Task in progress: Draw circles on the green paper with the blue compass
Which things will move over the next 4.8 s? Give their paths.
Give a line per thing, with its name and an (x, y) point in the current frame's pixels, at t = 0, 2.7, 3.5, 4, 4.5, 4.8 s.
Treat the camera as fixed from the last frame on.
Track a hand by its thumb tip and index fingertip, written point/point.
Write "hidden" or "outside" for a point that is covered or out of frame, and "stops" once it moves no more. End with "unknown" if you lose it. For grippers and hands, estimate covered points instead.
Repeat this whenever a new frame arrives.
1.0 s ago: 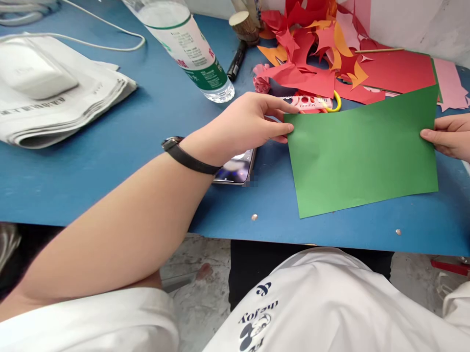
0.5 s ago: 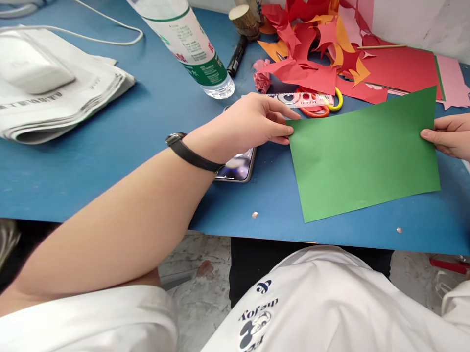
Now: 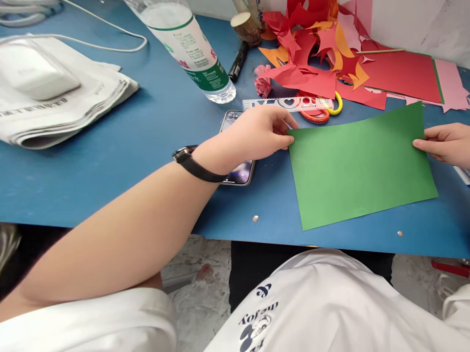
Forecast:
blue and white drawing compass: (463, 176) (336, 143) (270, 147) (270, 152) (278, 155) (279, 156)
left hand: (291, 144)/(296, 135) (307, 181)/(315, 152) (302, 186)/(308, 157) unknown
right hand: (402, 146)/(434, 148) (340, 138)/(357, 127) (315, 146)/(309, 144) (303, 147)/(304, 151) (309, 150)/(315, 161) (312, 152)/(318, 162)

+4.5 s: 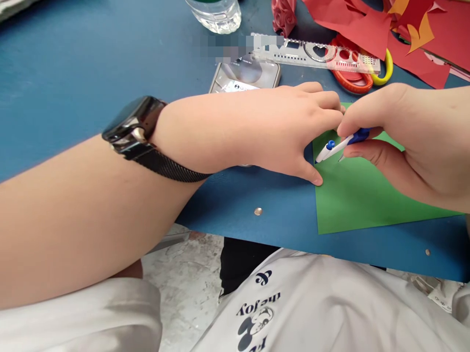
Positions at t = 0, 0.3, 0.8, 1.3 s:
left hand: (316, 176)/(329, 143) (313, 173)/(332, 141) (312, 173)/(329, 142) (308, 171)/(325, 143)
right hand: (354, 135)/(357, 153) (357, 139)/(363, 156) (359, 143)/(348, 157) (357, 145)/(342, 162)

